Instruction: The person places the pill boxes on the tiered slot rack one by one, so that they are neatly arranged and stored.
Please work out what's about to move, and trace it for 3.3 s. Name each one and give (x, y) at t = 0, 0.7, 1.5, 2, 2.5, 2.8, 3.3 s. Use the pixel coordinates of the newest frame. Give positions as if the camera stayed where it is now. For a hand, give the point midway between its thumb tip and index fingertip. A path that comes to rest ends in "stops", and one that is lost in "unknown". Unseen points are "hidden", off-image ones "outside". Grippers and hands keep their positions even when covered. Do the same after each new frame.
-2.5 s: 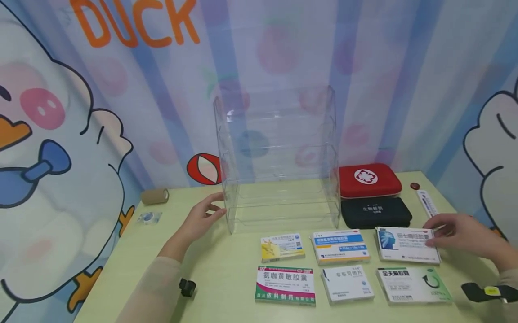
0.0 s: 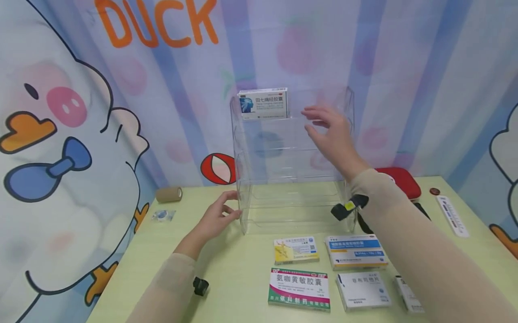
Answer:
white and green pill box: (409, 294) (409, 294) (439, 294) (441, 285) (405, 179) (379, 116) (337, 75)
right hand: (300, 123) (383, 218) (431, 274) (439, 262) (412, 174) (384, 115) (346, 77)

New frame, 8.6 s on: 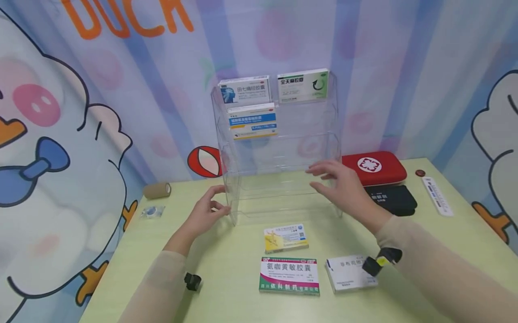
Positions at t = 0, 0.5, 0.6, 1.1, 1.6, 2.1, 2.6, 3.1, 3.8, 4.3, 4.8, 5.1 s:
small white pill box: (351, 273) (351, 273) (351, 273) (352, 272) (347, 257) (321, 153) (302, 98) (299, 117) stops
right hand: (304, 176) (336, 231) (340, 240) (354, 257) (352, 239) (331, 155) (314, 101) (309, 116) (307, 188) (307, 248) (306, 264) (308, 264)

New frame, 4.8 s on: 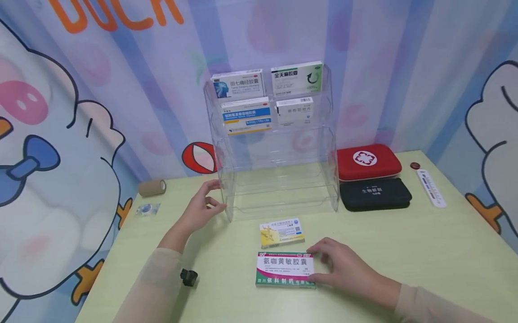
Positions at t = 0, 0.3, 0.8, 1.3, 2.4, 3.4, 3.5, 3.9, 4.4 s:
magenta, white and green pill box: (286, 269) (286, 271) (285, 256) (270, 166) (249, 148) stops
small yellow and white pill box: (282, 232) (282, 232) (282, 232) (282, 232) (282, 232) (281, 232) (281, 232) (282, 232) (287, 185)
right hand: (302, 259) (304, 258) (304, 237) (292, 162) (276, 148) (292, 221) (292, 221) (295, 220) (303, 177)

